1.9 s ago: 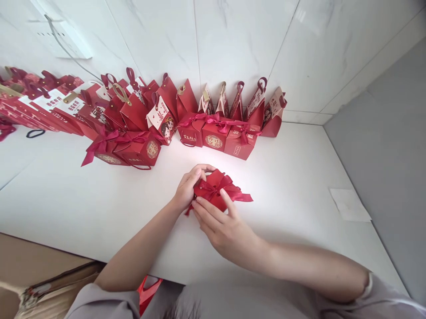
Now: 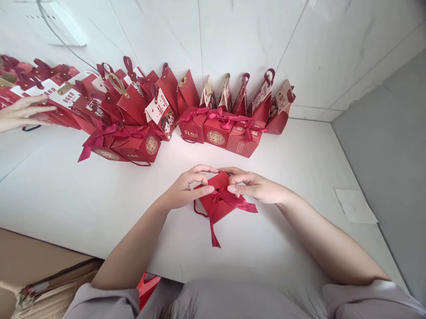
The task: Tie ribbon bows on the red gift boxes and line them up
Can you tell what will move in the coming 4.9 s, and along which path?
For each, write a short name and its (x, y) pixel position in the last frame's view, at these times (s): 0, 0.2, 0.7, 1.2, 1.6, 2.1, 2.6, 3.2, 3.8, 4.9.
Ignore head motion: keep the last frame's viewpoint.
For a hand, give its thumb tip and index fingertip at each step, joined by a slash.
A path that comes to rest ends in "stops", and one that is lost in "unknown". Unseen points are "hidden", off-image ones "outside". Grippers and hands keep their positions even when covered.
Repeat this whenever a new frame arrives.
left hand: (213, 189)/(202, 194) (212, 188)/(199, 196) (208, 187)/(197, 194) (201, 183)/(197, 189) (198, 176)/(194, 190) (219, 188)/(217, 187) (219, 193)/(217, 192) (188, 188)/(190, 210) (214, 208)/(237, 239) (202, 205)/(201, 218)
right hand: (229, 188)/(242, 199) (229, 188)/(242, 199) (228, 190)/(239, 203) (227, 189)/(237, 201) (226, 188)/(235, 199) (225, 182)/(233, 193) (226, 178)/(231, 190) (228, 191)/(231, 198) (225, 185)/(225, 196) (227, 185)/(236, 193)

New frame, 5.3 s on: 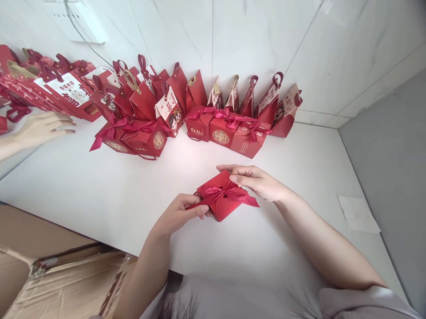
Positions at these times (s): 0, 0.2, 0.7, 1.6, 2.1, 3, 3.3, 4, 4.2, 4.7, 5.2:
left hand: (208, 207)/(204, 218) (200, 191)/(195, 186) (221, 192)/(221, 194) (208, 200)/(214, 191) (209, 187)/(203, 191) (204, 188)/(211, 183) (209, 201)/(204, 195) (215, 180)/(204, 187) (217, 175)/(205, 184) (217, 176)/(204, 187) (213, 174)/(206, 189)
right hand: (231, 177)/(232, 188) (232, 177)/(235, 193) (232, 182)/(238, 188) (244, 190)/(244, 189) (250, 203)/(256, 216) (251, 205)/(251, 218) (249, 206)/(247, 218) (250, 207)/(251, 220) (250, 208)/(251, 220) (248, 207)/(245, 218) (244, 212)/(242, 220)

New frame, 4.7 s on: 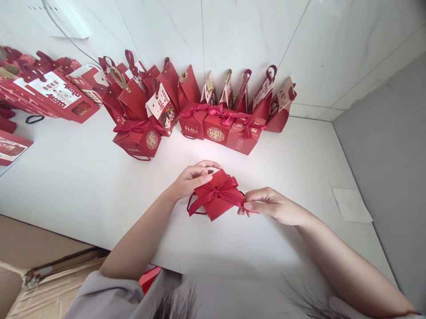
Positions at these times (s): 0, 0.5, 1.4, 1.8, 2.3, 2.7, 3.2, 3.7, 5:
left hand: (212, 176)/(200, 187) (208, 174)/(201, 188) (213, 178)/(197, 187) (213, 174)/(206, 189) (212, 183)/(198, 190) (209, 177)/(210, 177) (203, 189)/(203, 191) (211, 189)/(210, 191) (204, 189)/(207, 196)
right hand: (245, 206)/(242, 216) (240, 210)/(239, 218) (242, 199)/(245, 215) (252, 190)/(252, 189) (230, 200)/(232, 202) (232, 203)/(232, 202) (252, 193)/(253, 201) (245, 204)/(248, 217) (254, 191)/(248, 209)

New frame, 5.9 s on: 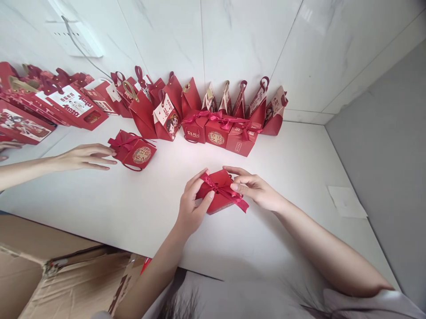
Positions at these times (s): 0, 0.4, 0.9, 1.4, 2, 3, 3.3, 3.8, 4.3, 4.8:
red gift box with ribbon bow: (218, 191) (216, 189) (217, 189) (216, 192) (214, 175) (211, 177) (212, 178) (211, 178) (209, 179) (208, 181)
left hand: (212, 192)/(212, 175) (210, 193)/(208, 174) (201, 187)/(209, 185) (210, 179)/(208, 169) (208, 166)/(208, 166) (208, 173)/(204, 161) (208, 173)/(206, 163) (207, 174)/(204, 165) (189, 163)/(188, 166) (198, 176)/(187, 188)
right hand: (232, 185)/(235, 197) (232, 182)/(237, 195) (228, 180)/(230, 189) (222, 174)/(229, 184) (219, 163)/(226, 171) (216, 166)/(225, 177) (217, 162)/(226, 173) (219, 161)/(212, 167) (221, 154)/(221, 162) (201, 160)/(197, 170)

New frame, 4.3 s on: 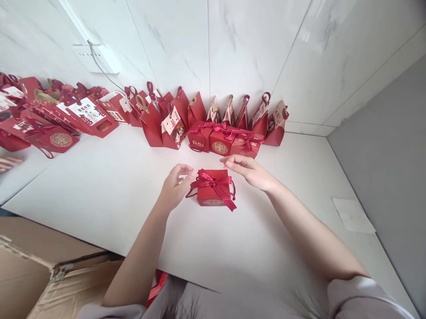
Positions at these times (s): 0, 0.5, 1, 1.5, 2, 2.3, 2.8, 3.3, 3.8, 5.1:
red gift box with ribbon bow: (214, 187) (213, 189) (211, 190) (203, 190) (204, 191) (205, 190) (209, 190) (210, 189) (214, 189) (220, 190)
left hand: (195, 171)/(193, 174) (203, 184)/(192, 195) (200, 192)/(195, 211) (203, 208)/(210, 221) (192, 181)/(192, 184) (204, 182)/(200, 185) (207, 186)/(206, 186) (207, 186)/(206, 186) (209, 187)/(208, 185) (220, 182)/(221, 184)
right hand: (226, 163)/(226, 171) (207, 169)/(203, 178) (213, 175)/(201, 172) (211, 177)/(202, 172) (216, 187)/(220, 187) (215, 188)/(217, 193) (217, 186)/(212, 190) (219, 186)/(214, 189) (221, 184)/(220, 190) (226, 175)/(231, 184)

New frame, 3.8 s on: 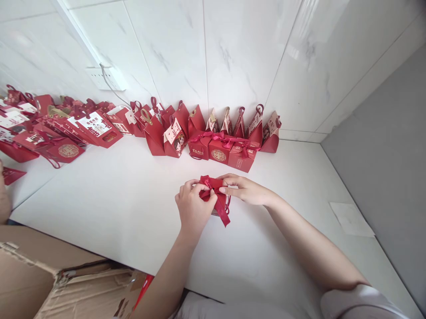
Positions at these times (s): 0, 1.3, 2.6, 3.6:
left hand: (209, 193)/(208, 191) (219, 188)/(220, 190) (195, 185)/(191, 186) (187, 223)/(185, 229)
right hand: (220, 189)/(219, 196) (224, 181)/(229, 190) (238, 182)/(235, 178) (222, 217)/(227, 170)

